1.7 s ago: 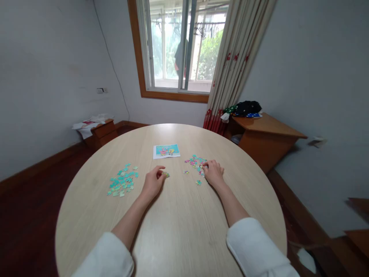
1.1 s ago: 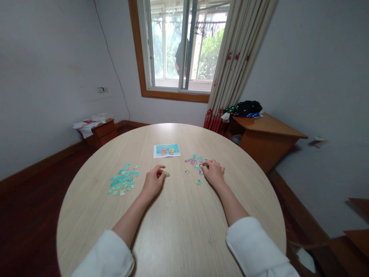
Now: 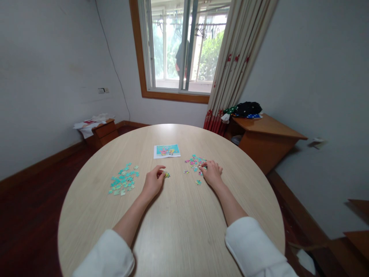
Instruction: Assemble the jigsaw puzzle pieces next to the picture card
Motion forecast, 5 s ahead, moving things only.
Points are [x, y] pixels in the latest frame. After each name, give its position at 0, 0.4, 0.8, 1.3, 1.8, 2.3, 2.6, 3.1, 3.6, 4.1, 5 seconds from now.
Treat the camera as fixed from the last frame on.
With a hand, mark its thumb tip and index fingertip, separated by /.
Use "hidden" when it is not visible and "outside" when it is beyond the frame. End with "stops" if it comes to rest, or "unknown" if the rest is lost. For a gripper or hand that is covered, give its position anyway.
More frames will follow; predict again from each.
yellow-green puzzle piece: [167, 175] [167, 175] [168, 175] [168, 175] [170, 177] [170, 178] [171, 179] [171, 179] [174, 181] [162, 177] [167, 176]
yellow and dark patterned puzzle piece: hidden [200, 167] [198, 167] [195, 167] [188, 170] [186, 173] [184, 174] [180, 178] [177, 182] [169, 181] [170, 178]
left hand: [164, 173]/[166, 169] [165, 173]/[166, 169] [164, 173]/[166, 168] [165, 173]/[165, 168] [167, 175]/[168, 169] [168, 177]/[168, 177] [168, 177]/[168, 178] [168, 176]/[169, 176] [176, 182]/[176, 181] [162, 174]/[161, 174] [165, 177]/[164, 177]
right hand: [201, 167]/[201, 167] [200, 167]/[201, 168] [199, 167]/[199, 167] [195, 166]/[193, 165] [190, 170]/[186, 165] [189, 172]/[185, 167] [186, 172]/[184, 167] [182, 175]/[179, 171] [175, 179]/[173, 174] [176, 180]/[169, 181] [175, 184]/[170, 180]

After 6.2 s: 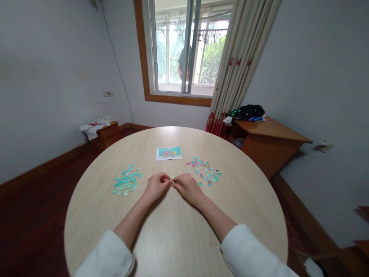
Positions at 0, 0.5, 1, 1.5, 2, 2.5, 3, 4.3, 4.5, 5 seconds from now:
left hand: [171, 180]/[170, 181] [165, 183]/[174, 182] [167, 182]/[174, 182] [168, 181]/[174, 183] [169, 182]/[174, 182] [169, 183]/[172, 182] [169, 182]/[172, 182] [172, 188]/[175, 182] stops
right hand: [173, 185]/[172, 183] [172, 185]/[172, 185] [171, 184]/[172, 185] [172, 184]/[171, 185] [173, 184]/[171, 185] [174, 183]/[172, 182] [174, 183]/[173, 180] [197, 175]/[193, 172] stops

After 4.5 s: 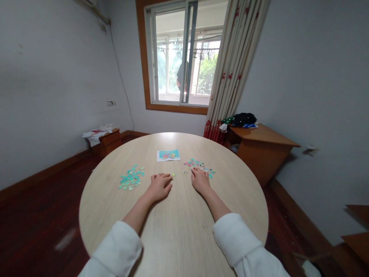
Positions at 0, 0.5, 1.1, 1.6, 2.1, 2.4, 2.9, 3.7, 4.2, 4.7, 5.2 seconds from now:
right hand: [193, 174]/[190, 172] [193, 175]/[190, 172] [193, 175]/[190, 172] [194, 174]/[190, 171] [193, 174]/[190, 172] [193, 174]/[190, 172] [193, 175]/[189, 172] [192, 174]/[188, 173] [198, 170]/[193, 167] [203, 170]/[199, 167] [203, 170]/[199, 168]

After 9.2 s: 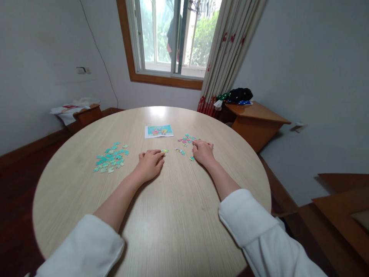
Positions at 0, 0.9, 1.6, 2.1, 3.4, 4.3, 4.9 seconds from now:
pink and pale blue puzzle piece: hidden [200, 144] [194, 151] [192, 149] [191, 149] [191, 145] [187, 146]
left hand: [162, 160]/[166, 156] [162, 159]/[165, 155] [162, 159]/[165, 157] [159, 154]/[163, 155] stops
right hand: [196, 146]/[191, 146] [203, 145]/[198, 144] [193, 152]/[194, 152] [193, 151]/[191, 152] [191, 148]/[190, 150] [192, 145]/[191, 149] [188, 144]/[187, 149]

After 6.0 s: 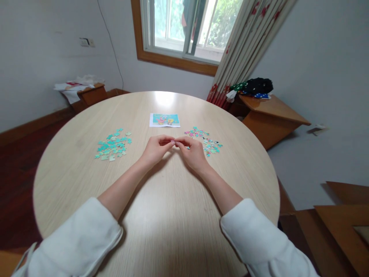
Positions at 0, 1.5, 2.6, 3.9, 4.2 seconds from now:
pink and pale blue puzzle piece: [174, 143] [151, 133] [157, 137] [161, 141] [161, 141]
dark blue and white puzzle piece: [217, 142] [217, 142] [217, 142] [205, 140] [204, 139]
left hand: [178, 142]/[176, 142] [156, 135]/[152, 131] [160, 137]/[157, 136] [161, 139]/[160, 138] [164, 139]/[161, 139]
right hand: [175, 142]/[171, 143] [196, 140]/[190, 137] [186, 143]/[184, 143] [205, 142]/[205, 141] [205, 142]/[203, 141]

